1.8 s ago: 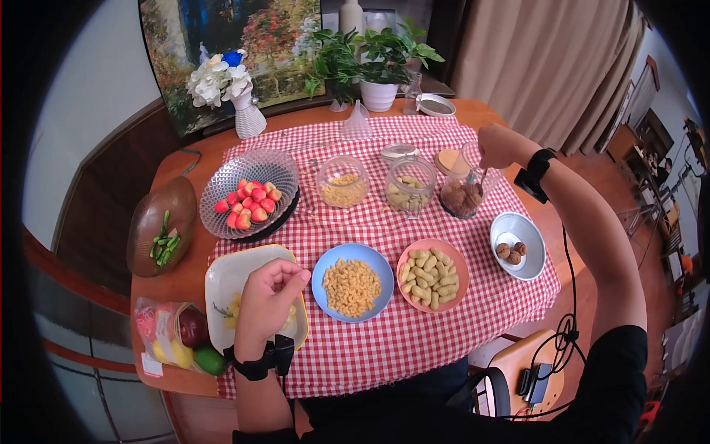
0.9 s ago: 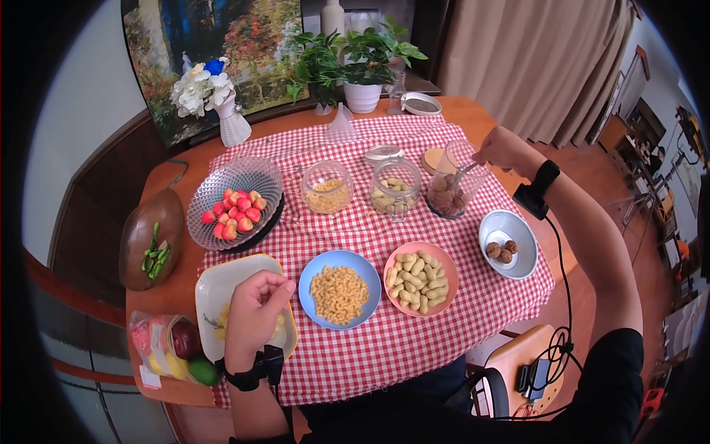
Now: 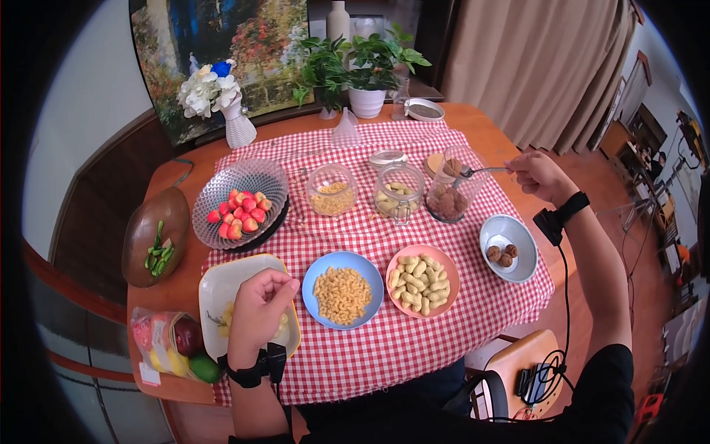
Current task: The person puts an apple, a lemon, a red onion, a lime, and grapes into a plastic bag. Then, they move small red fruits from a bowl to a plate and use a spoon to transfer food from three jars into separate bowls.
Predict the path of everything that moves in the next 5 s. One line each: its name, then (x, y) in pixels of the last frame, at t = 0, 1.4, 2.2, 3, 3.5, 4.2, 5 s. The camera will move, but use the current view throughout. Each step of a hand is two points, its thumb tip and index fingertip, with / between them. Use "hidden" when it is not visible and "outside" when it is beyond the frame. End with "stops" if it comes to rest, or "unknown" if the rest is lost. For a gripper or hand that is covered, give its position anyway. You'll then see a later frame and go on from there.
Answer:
metal spoon: (484, 170) (489, 161) (467, 181) (471, 171) (484, 167) (537, 215) (485, 163)
brown walnut: hidden hidden hidden (442, 181) (453, 166) (510, 213) hidden
right hand: (508, 162)/(511, 172) (506, 152)/(513, 152) (474, 168)/(479, 161) (490, 157)/(497, 166) (505, 159)/(509, 168) (558, 210)/(561, 220) (506, 155)/(512, 156)

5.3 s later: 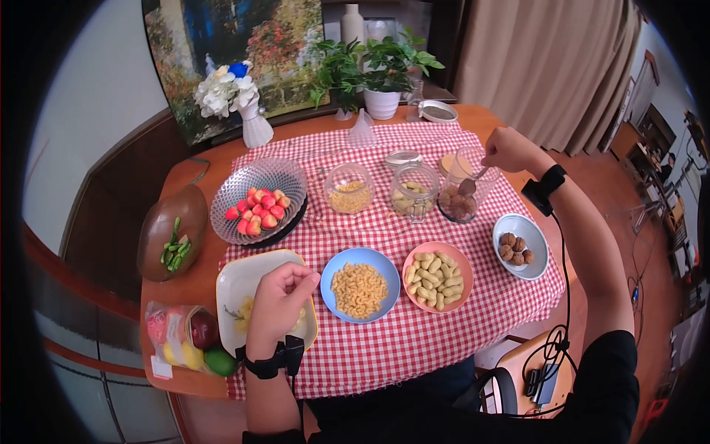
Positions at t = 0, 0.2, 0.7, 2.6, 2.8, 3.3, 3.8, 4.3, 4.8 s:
metal spoon: (477, 176) (474, 177) (468, 177) (484, 170) (491, 167) (514, 167) (547, 235) (519, 162) (472, 180)
brown walnut: hidden hidden hidden (454, 181) (460, 170) (484, 162) hidden hidden hidden
right hand: (486, 163)/(491, 158) (483, 164)/(490, 160) (483, 157)/(491, 158) (502, 155)/(507, 163) (511, 155)/(514, 165) (537, 159)/(540, 169) (570, 225)/(573, 232) (545, 163)/(551, 167) (481, 166)/(488, 170)

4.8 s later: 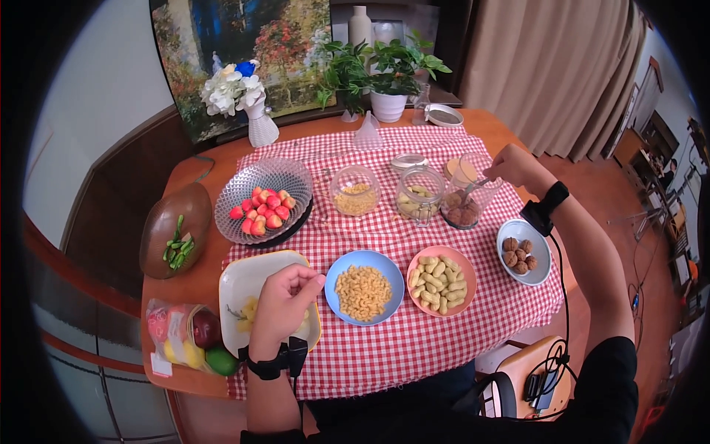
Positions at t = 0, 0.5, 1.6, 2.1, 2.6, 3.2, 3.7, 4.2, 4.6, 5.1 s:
metal spoon: (477, 185) (485, 181) (535, 190) (560, 236) (515, 169) (471, 184) (482, 182) (493, 179) (498, 178) (508, 175)
brown walnut: hidden (458, 192) (506, 179) hidden hidden hidden hidden hidden hidden hidden
brown walnut: hidden hidden hidden hidden hidden hidden (455, 198) (461, 182) (467, 179) (479, 171)
right hand: (487, 172)/(494, 176) (502, 167)/(509, 175) (558, 186)/(560, 199) (578, 234)/(582, 241) (543, 163)/(549, 172) (479, 170)/(487, 170) (493, 168)/(502, 175) (513, 165)/(519, 175) (518, 166)/(528, 176) (530, 167)/(533, 177)

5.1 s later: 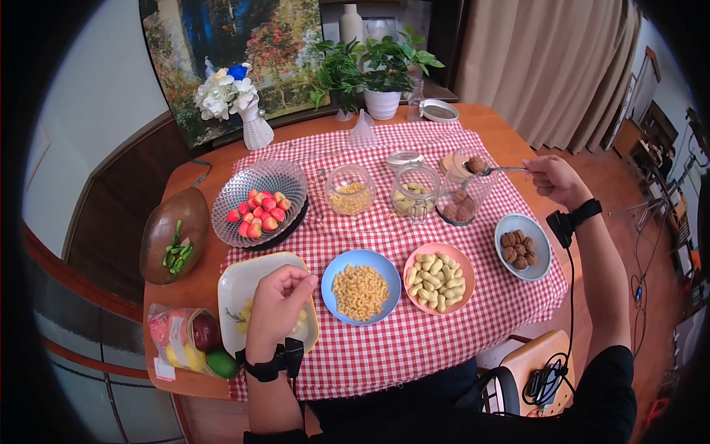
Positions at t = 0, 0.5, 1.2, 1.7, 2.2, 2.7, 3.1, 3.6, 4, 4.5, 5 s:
metal spoon: (504, 169) (530, 175) (562, 231) (523, 253) (483, 277) (477, 282) stops
blue bowl of macaroni: (361, 286) (361, 286) (361, 286) (361, 286) (361, 286) (361, 286) (361, 286) (361, 287) (361, 277) (374, 166) (368, 155)
brown walnut: (475, 165) (500, 167) hidden hidden hidden hidden hidden hidden hidden hidden hidden
right hand: (527, 160)/(530, 171) (552, 169)/(557, 181) (583, 232)/(586, 238) (554, 261)/(548, 270) (507, 292)/(504, 292) (493, 307)/(497, 297) (430, 292)/(435, 286) (384, 262)/(381, 252) (389, 252)/(384, 247) (412, 161)/(414, 165) (401, 151)/(405, 154)

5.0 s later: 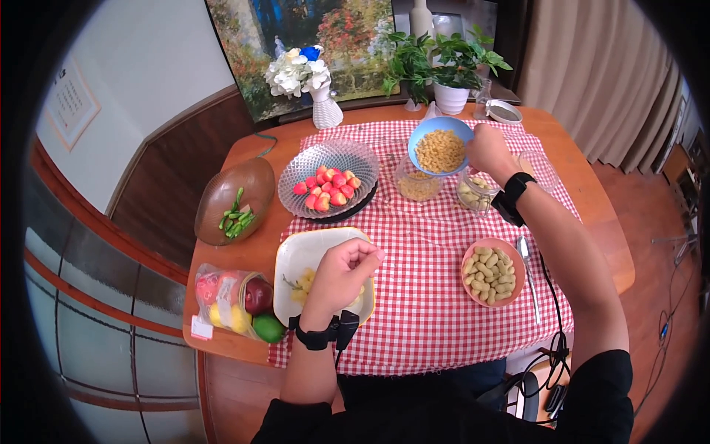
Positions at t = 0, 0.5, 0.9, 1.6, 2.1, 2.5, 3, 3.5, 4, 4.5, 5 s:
metal spoon: (530, 277) (530, 277) (530, 277) (530, 277) (530, 277) (530, 277) (528, 273) (541, 276) (432, 254) (417, 265) (427, 250)
blue bowl of macaroni: (442, 145) (440, 144) (440, 142) (443, 143) (413, 255) stops
right hand: (471, 145)/(474, 149) (471, 136)/(471, 140) (470, 135)/(469, 137) (476, 146)/(475, 155) (445, 240)/(445, 243) (524, 274)/(530, 278) (540, 300)/(544, 298) (564, 296)/(565, 298) (472, 263)/(474, 263) (453, 276)/(452, 283) (473, 259)/(468, 269)

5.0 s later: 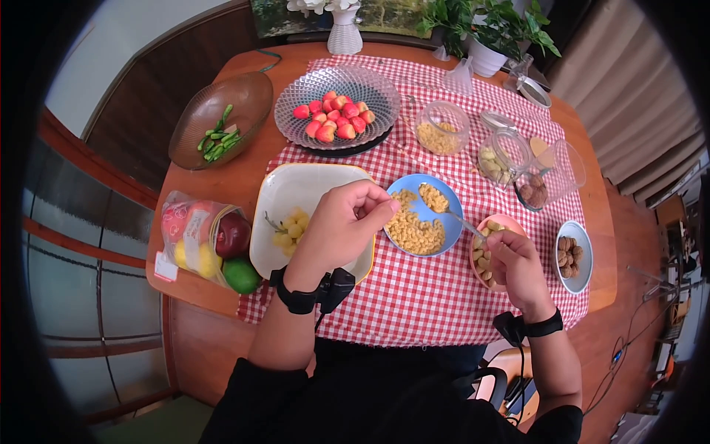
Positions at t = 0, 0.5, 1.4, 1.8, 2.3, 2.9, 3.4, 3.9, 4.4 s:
metal spoon: (459, 219) (496, 129) (480, 249) (442, 261) (444, 260) (507, 135) (476, 163) (452, 308) (475, 259)
right hand: (492, 236)/(484, 246) (526, 153)/(521, 162) (500, 247)/(500, 251) (468, 261)/(463, 271) (481, 254)/(473, 266) (523, 153)/(518, 162) (514, 177)/(514, 185) (471, 269)/(474, 271) (486, 249)/(483, 256)

